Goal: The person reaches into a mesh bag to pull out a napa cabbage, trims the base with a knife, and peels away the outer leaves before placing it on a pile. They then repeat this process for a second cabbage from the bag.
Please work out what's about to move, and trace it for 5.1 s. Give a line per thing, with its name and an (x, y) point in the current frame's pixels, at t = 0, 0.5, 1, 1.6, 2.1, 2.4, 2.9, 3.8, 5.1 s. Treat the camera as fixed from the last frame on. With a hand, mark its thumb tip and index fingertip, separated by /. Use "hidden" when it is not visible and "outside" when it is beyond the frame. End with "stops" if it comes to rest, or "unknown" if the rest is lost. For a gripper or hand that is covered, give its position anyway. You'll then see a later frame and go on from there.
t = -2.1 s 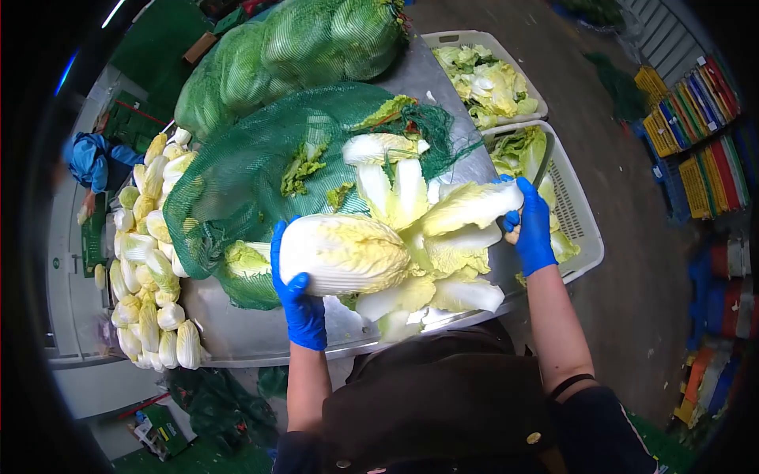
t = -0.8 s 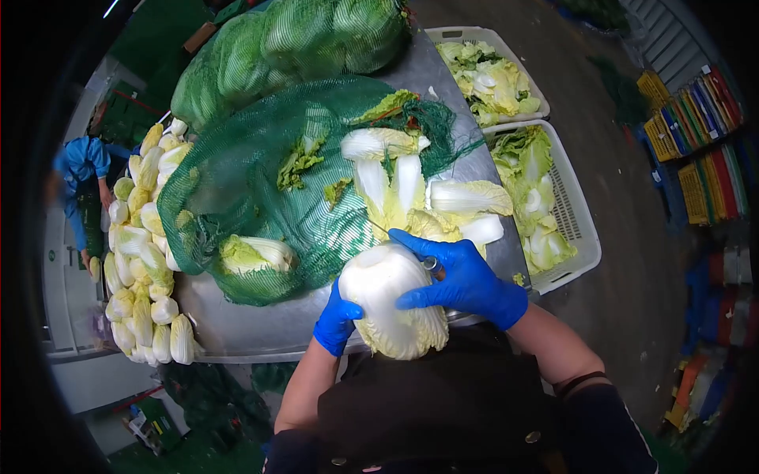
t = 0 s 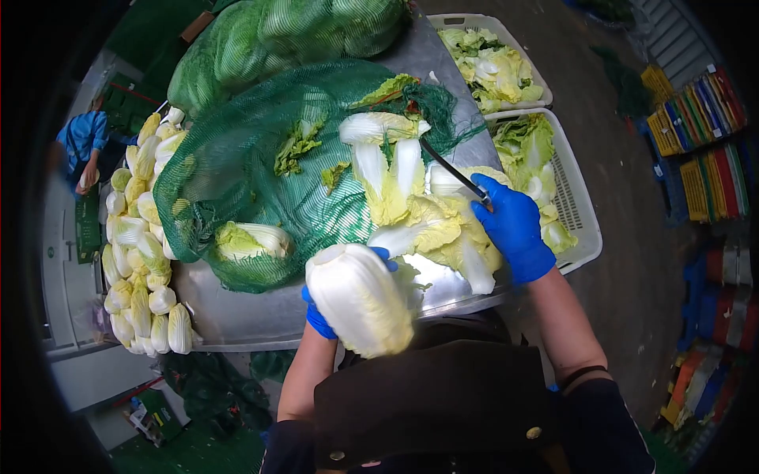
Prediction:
pale yellow napa cabbage: (358, 299) (375, 311) (373, 247) (413, 252) (353, 264) (355, 266) (380, 265) (218, 325) (178, 230)
curved knife: (460, 175) (401, 226) (463, 179) (450, 185) (402, 229) (376, 245) (394, 226) hidden (288, 202)
opened green mesh bag: (275, 164) (275, 164) (275, 164) (275, 164) (275, 164) (275, 164) (275, 164) (275, 164) (247, 179)
heap of loose cabbage leaves: (436, 219) (436, 219) (436, 219) (436, 219) (436, 219) (436, 219) (436, 219) (479, 178) (534, 181)
left hand: (333, 262)/(370, 252) (344, 262)/(381, 253) (317, 229)/(351, 215) (351, 219)/(361, 199) (295, 252)/(326, 233) (306, 258)/(330, 238) (347, 262)/(354, 237) (180, 328)/(183, 296) (194, 230)/(203, 211)
right hand: (461, 216)/(467, 186) (398, 275)/(383, 251) (457, 217)/(463, 180) (429, 235)/(435, 191) (374, 239)/(377, 221) (350, 273)/(363, 249) (424, 239)/(432, 236) (461, 231)/(469, 227) (278, 210)/(279, 194)

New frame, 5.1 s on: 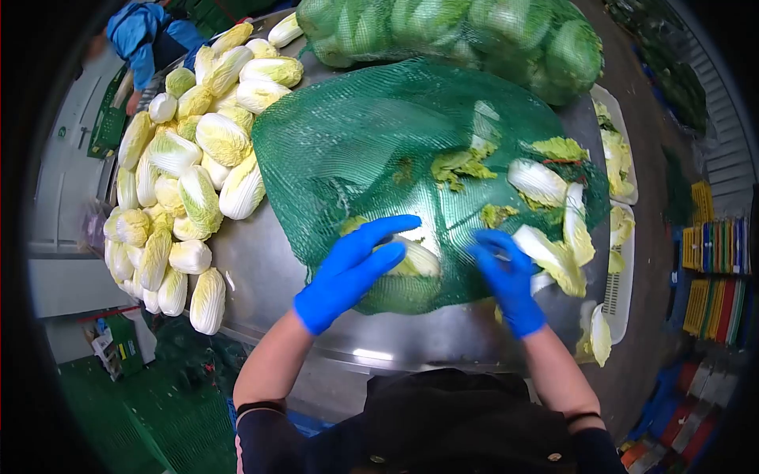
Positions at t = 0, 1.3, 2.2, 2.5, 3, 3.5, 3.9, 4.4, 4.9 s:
green-leafed napa cabbage: (401, 268) (532, 342) (526, 287) (525, 289) (525, 289) (526, 288) (528, 291) (526, 305) (533, 311)
curved knife: (498, 252) (606, 309) (601, 328) (579, 321) (574, 301) (571, 303) (570, 301) (606, 287) (600, 301)
opened green mesh bag: (397, 172) (448, 185) (418, 172) stops
cabbage base with attached leaf: hidden hidden hidden hidden hidden hidden hidden (567, 274) (592, 273)
left hand: (389, 252)/(395, 220) (462, 254)/(434, 221) (558, 333)/(585, 280) (558, 329)/(581, 275) (560, 321)/(577, 265) (559, 328)/(580, 276) (556, 332)/(569, 278) (570, 328)/(558, 288) (525, 300)/(512, 272)
right hand: (482, 256)/(484, 235) (583, 325)/(591, 303) (592, 331)/(600, 322) (577, 328)/(577, 325) (572, 316)/(571, 318) (568, 319)/(567, 319) (562, 318)/(563, 303) (595, 320)/(598, 299) (589, 329)/(585, 306)

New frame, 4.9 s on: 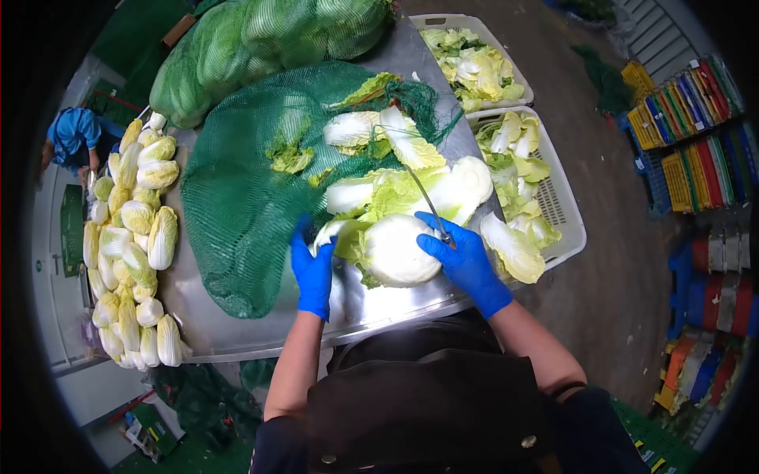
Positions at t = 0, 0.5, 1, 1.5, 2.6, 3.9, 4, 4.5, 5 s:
green-leafed napa cabbage: (400, 250) (390, 264) (399, 255) (364, 217) (393, 237) (406, 237) (408, 244) (398, 232) (395, 236)
curved knife: (429, 204) (403, 225) (417, 205) (512, 196) (421, 243) (435, 201) (440, 201) (433, 194) (403, 197)
left hand: (338, 238)/(319, 218) (387, 288)/(366, 223) (392, 287)/(380, 209) (382, 254)/(339, 168) (407, 266)/(382, 206) (417, 256)/(391, 205) (414, 259)/(392, 209) (350, 224)/(328, 202) (415, 262)/(372, 202)
right hand: (420, 240)/(420, 218) (401, 252)/(401, 230) (413, 240)/(410, 222) (499, 224)/(509, 221) (426, 263)/(433, 263) (420, 202)/(421, 186) (425, 202)/(428, 184) (422, 225)/(420, 203) (404, 231)/(397, 205)

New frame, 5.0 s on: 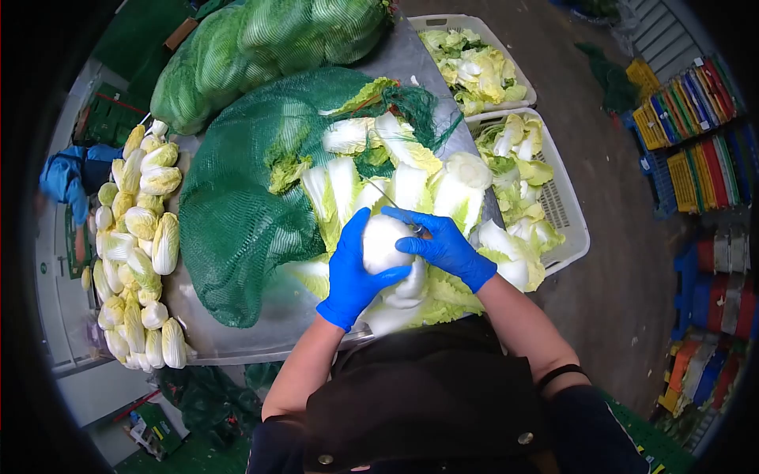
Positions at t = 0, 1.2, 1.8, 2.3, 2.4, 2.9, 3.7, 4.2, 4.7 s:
green-leafed napa cabbage: (389, 248) (361, 243) (323, 220) (337, 238) (343, 243) (362, 255) (374, 270) (360, 268) (348, 235)
curved knife: (397, 207) (425, 229) (433, 202) (387, 211) (396, 201) (390, 206) (375, 241) (398, 221) (355, 269)
left hand: (408, 273)/(366, 214) (374, 256)/(327, 219) (277, 239)/(296, 203) (342, 246)/(306, 216) (343, 252)/(312, 219) (321, 264)/(332, 228) (369, 265)/(343, 229) (316, 272)/(346, 221) (331, 238)/(332, 217)
right hand: (397, 242)/(391, 215) (414, 255)/(416, 245) (398, 240)/(403, 210) (394, 245)/(401, 215) (410, 225)/(413, 207) (387, 261)/(385, 219) (402, 255)/(400, 226) (400, 270)/(392, 250) (376, 291)/(383, 228)

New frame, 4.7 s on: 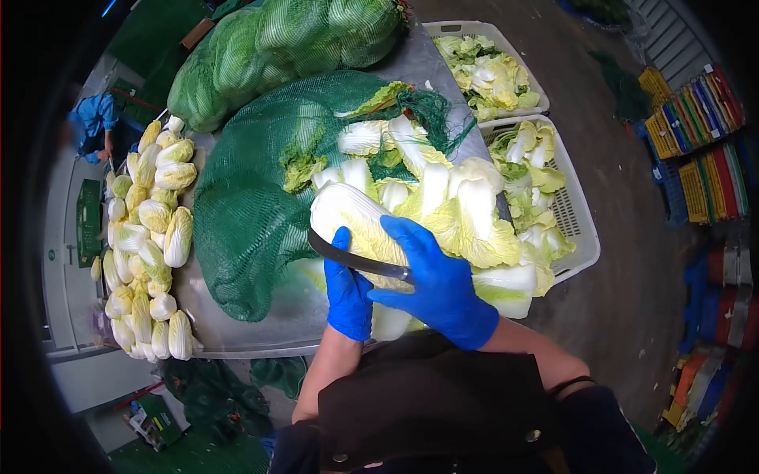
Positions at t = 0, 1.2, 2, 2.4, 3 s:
green-leafed napa cabbage: (359, 232) (368, 245) (277, 250) (148, 247) (177, 234)
curved knife: (365, 264) (376, 267) (349, 231) (356, 220) (354, 270)
left hand: (343, 235)/(345, 216) (350, 241)/(363, 223) (250, 267)/(263, 228) (127, 263)/(138, 239) (176, 228)/(174, 217)
right hand: (385, 287)/(394, 225) (398, 281)/(398, 234) (322, 292)/(327, 245) (337, 262)/(341, 253) (342, 288)/(340, 294)

